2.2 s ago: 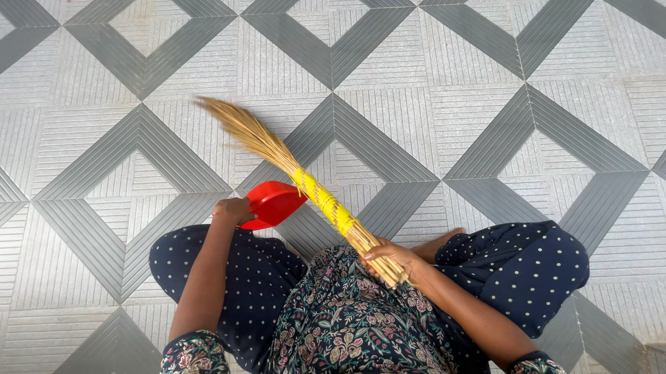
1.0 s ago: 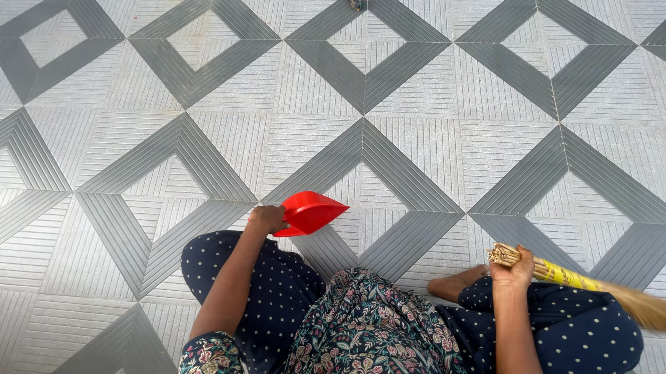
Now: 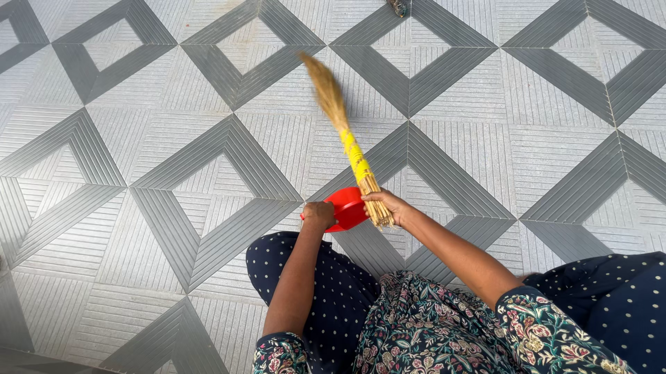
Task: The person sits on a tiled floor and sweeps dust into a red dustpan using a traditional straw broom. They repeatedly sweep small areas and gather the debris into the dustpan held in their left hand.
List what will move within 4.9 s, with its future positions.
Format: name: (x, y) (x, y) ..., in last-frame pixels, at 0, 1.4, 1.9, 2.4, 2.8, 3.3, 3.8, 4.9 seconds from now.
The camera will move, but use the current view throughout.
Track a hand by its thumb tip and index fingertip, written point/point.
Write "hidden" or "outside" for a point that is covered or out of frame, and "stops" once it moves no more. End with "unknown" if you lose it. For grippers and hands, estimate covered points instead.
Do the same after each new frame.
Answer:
straw broom with yellow binding: (351, 146) (664, 289) (541, 147) (394, 162) (375, 182) (507, 131) (575, 219) (361, 193)
red plastic dustpan: (347, 208) (349, 216) (340, 215) (338, 215) (337, 213) (335, 212) (343, 210) (332, 216)
left hand: (337, 223)/(326, 212) (328, 227)/(320, 215) (319, 227)/(310, 215) (318, 228)/(308, 217) (318, 226)/(308, 216) (316, 226)/(305, 215) (321, 224)/(312, 214) (319, 229)/(308, 219)
right hand: (363, 197)/(363, 194) (601, 234)/(600, 236) (514, 192)/(507, 193) (412, 230)/(410, 219) (416, 241)/(412, 228) (511, 190)/(499, 181) (517, 217)/(519, 218) (397, 256)/(392, 238)

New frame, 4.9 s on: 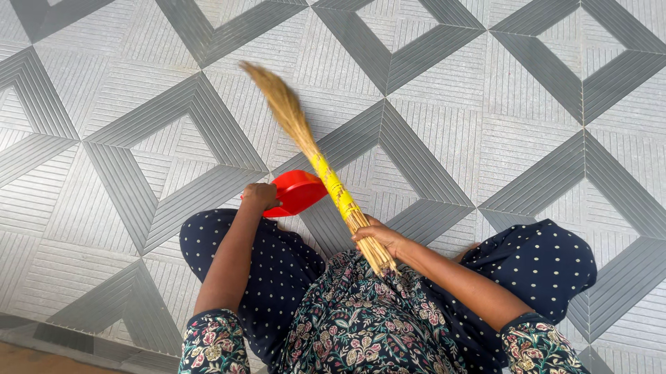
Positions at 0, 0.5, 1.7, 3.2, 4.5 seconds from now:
straw broom with yellow binding: (325, 171) (403, 105) (343, 183) (448, 158) (290, 103)
red plastic dustpan: (297, 192) (298, 193) (302, 194) (310, 187) (308, 185)
right hand: (354, 238)/(353, 220) (430, 178)/(422, 167) (357, 264)/(354, 254) (408, 193)/(409, 193) (353, 167)/(350, 155)

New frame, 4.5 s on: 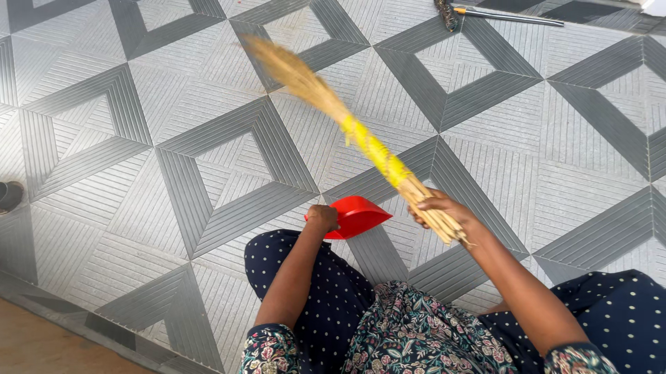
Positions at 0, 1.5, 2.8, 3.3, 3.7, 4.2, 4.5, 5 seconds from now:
straw broom with yellow binding: (361, 137) (552, 212) (543, 216) (482, 206) (366, 213) (373, 184) (522, 146) (622, 230)
red plastic dustpan: (356, 216) (224, 288) (306, 114) (277, 156) (275, 162) (270, 165) (273, 165) (276, 155)
left hand: (337, 229)/(329, 220) (313, 336)/(334, 361) (342, 194)/(364, 208) (287, 157)/(293, 163) (286, 160)/(291, 164) (288, 164)/(295, 167) (293, 166)/(298, 170) (303, 161)/(307, 165)
right hand: (418, 206)/(412, 194) (518, 250)/(514, 245) (500, 250)/(498, 249) (463, 279)/(468, 268) (386, 297)/(390, 276) (425, 265)/(420, 240) (530, 235)/(529, 220) (573, 241)/(574, 242)

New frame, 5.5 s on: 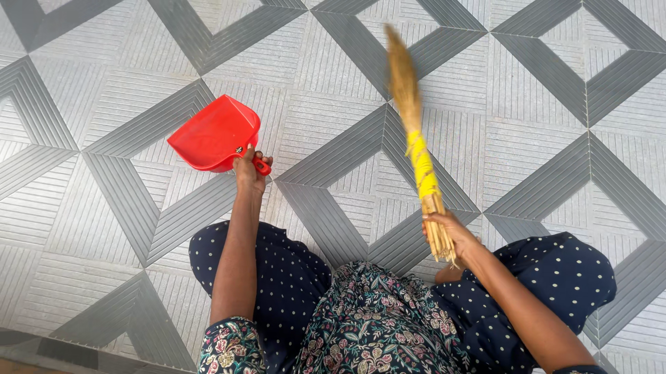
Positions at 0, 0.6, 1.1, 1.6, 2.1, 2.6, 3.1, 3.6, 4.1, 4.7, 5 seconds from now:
straw broom with yellow binding: (418, 149) (327, 165) (540, 151) (564, 261) (545, 189) (426, 151) (345, 171) (361, 143) (596, 180) (588, 254) (538, 188)
red plastic dustpan: (216, 134) (215, 137) (216, 136) (224, 134) (226, 136) (227, 136) (226, 137) (232, 137) (230, 136) (252, 127) (248, 128)
left hand: (249, 145)/(250, 148) (249, 148)/(250, 149) (247, 151)/(246, 151) (251, 149)/(247, 153) (251, 152)/(248, 156) (252, 152)/(250, 156) (252, 152)/(250, 156) (256, 151)/(255, 156) (252, 155)/(251, 159) (272, 147)/(269, 151) (268, 148)/(268, 153)
right hand: (423, 218)/(425, 216) (385, 232)/(380, 218) (507, 192)/(503, 191) (539, 218)/(532, 213) (503, 212)/(503, 207) (419, 218)/(422, 210) (377, 241)/(377, 229) (400, 218)/(394, 206) (541, 212)/(537, 204) (534, 219)/(530, 219) (496, 203)/(496, 203)

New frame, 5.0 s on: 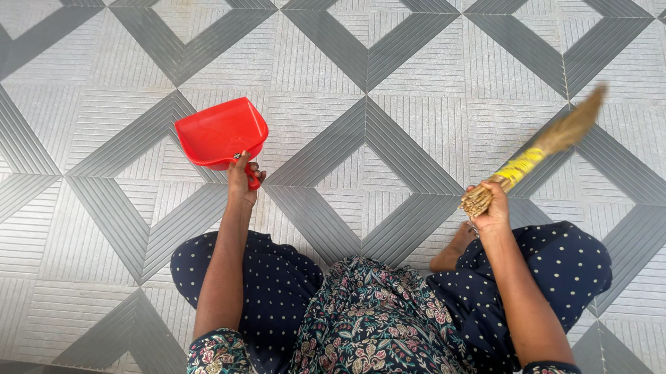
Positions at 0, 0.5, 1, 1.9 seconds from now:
straw broom with yellow binding: (526, 162) (407, 134) (348, 135) (627, 281)
red plastic dustpan: (222, 133) (214, 146) (228, 122) (228, 143)
left hand: (245, 151)/(246, 156) (238, 159)/(240, 164) (254, 138)/(254, 142) (240, 164)/(248, 167)
right hand: (484, 182)/(485, 182) (401, 202)/(406, 188) (372, 204)/(369, 193) (591, 224)/(583, 221)

